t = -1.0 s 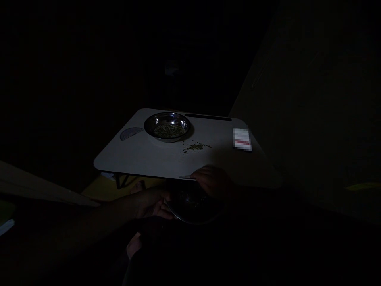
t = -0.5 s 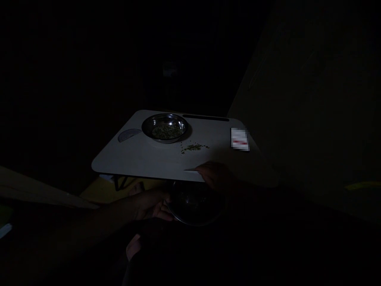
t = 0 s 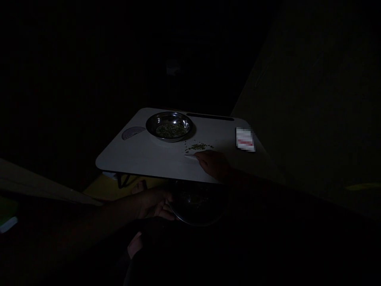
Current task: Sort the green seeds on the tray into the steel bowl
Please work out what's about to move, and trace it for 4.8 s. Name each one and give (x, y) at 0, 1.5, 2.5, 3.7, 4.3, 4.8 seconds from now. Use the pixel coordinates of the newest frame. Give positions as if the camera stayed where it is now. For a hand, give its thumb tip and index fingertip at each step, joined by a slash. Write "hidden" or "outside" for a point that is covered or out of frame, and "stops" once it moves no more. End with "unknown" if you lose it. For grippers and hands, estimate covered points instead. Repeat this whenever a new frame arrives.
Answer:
small clear plastic scraper: (191, 156) (196, 152) (196, 151) (196, 153) (193, 156) (194, 163)
right hand: (199, 160)/(194, 156) (202, 155)/(198, 151) (202, 154)/(199, 150) (202, 153)/(197, 150) (202, 159)/(196, 156) (203, 166)/(195, 163)

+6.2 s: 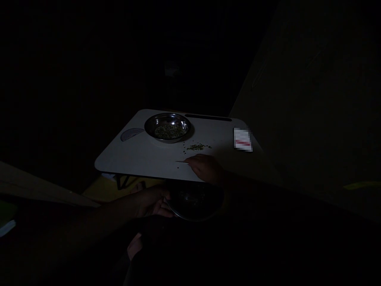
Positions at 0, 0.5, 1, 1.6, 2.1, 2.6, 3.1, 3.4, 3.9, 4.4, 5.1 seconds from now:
steel bowl: (194, 200) (190, 199) (193, 200) (208, 203) (210, 203) (209, 204) (209, 204) stops
small clear plastic scraper: (183, 161) (176, 176) (199, 159) (216, 148) (216, 147) (213, 145) (213, 147) (213, 149) (212, 149) (210, 151) (213, 159)
left hand: (172, 199)/(177, 199) (168, 198)/(173, 197) (170, 198)/(175, 198) (185, 200)/(190, 200) (189, 200)/(194, 201) (188, 200)/(193, 202) (187, 200)/(194, 201) (189, 200)/(195, 201) stops
right hand: (192, 166)/(184, 163) (188, 180)/(180, 179) (208, 162)/(202, 158) (224, 152)/(221, 147) (224, 151)/(221, 147) (220, 147)/(216, 145) (222, 151)/(217, 146) (222, 153)/(217, 148) (222, 151)/(216, 148) (218, 153)/(213, 150) (223, 162)/(216, 158)

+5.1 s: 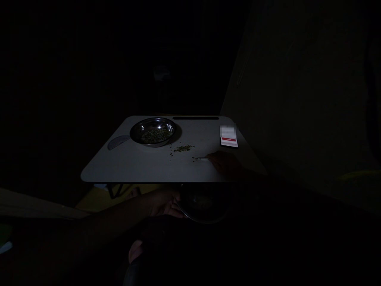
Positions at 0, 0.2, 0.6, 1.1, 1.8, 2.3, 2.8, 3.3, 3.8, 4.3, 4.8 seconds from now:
small clear plastic scraper: (203, 159) (205, 162) (207, 165) (203, 164) (201, 171) (198, 184) (206, 158) (200, 158) (200, 162) (198, 166) (195, 174)
right hand: (212, 161)/(206, 158) (215, 165)/(208, 162) (218, 170)/(210, 166) (213, 170)/(204, 165) (212, 177)/(203, 173) (208, 190)/(201, 186) (217, 160)/(210, 157) (210, 161)/(203, 158) (209, 165)/(203, 162) (207, 170)/(200, 167) (206, 178)/(197, 175)

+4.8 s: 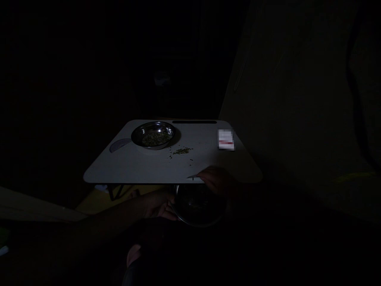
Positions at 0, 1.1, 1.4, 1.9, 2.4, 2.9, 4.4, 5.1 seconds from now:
steel bowl: (200, 205) (198, 205) (197, 205) (195, 202) (193, 201) (195, 202) (193, 203) (191, 203)
small clear plastic scraper: (193, 176) (200, 158) (197, 161) (191, 170) (189, 176) (201, 157) (195, 156) (194, 153)
left hand: (177, 203)/(180, 205) (175, 204)/(180, 204) (173, 204)/(179, 204) (172, 202)/(177, 202) (173, 201)/(177, 201) (174, 201)/(178, 201) (171, 202)/(175, 203) (168, 202)/(172, 203)
right hand: (204, 181)/(196, 178) (209, 161)/(204, 158) (207, 163)/(202, 159) (200, 174)/(194, 171) (199, 182)/(191, 179) (210, 161)/(204, 156) (202, 157)/(198, 155) (201, 155)/(198, 151)

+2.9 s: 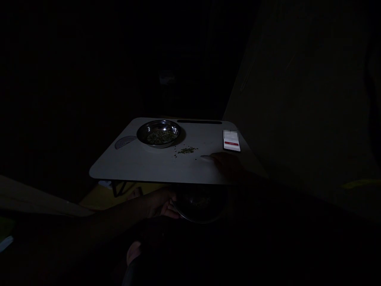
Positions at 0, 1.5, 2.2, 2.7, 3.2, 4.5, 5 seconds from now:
small clear plastic scraper: (207, 157) (200, 155) (199, 152) stops
right hand: (215, 161)/(209, 156) (207, 157)/(203, 154) (207, 155)/(203, 151) (207, 154)/(203, 150) (206, 154)/(202, 151) (205, 154)/(201, 150) (204, 154)/(199, 152)

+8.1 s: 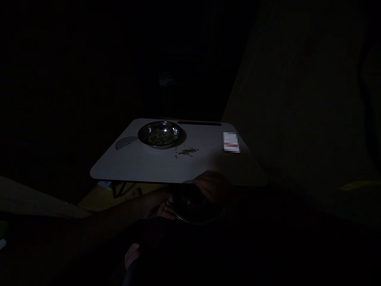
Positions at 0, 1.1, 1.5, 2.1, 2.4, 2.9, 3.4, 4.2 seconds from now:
small clear plastic scraper: (189, 182) (196, 156) (191, 156) (185, 155) (197, 151) (198, 154) (196, 155) (195, 159)
right hand: (198, 188)/(190, 185) (203, 159)/(199, 155) (198, 159)/(194, 155) (193, 157)/(187, 153) (203, 152)/(199, 150) (205, 154)/(200, 152) (202, 156)/(198, 154) (203, 159)/(197, 156)

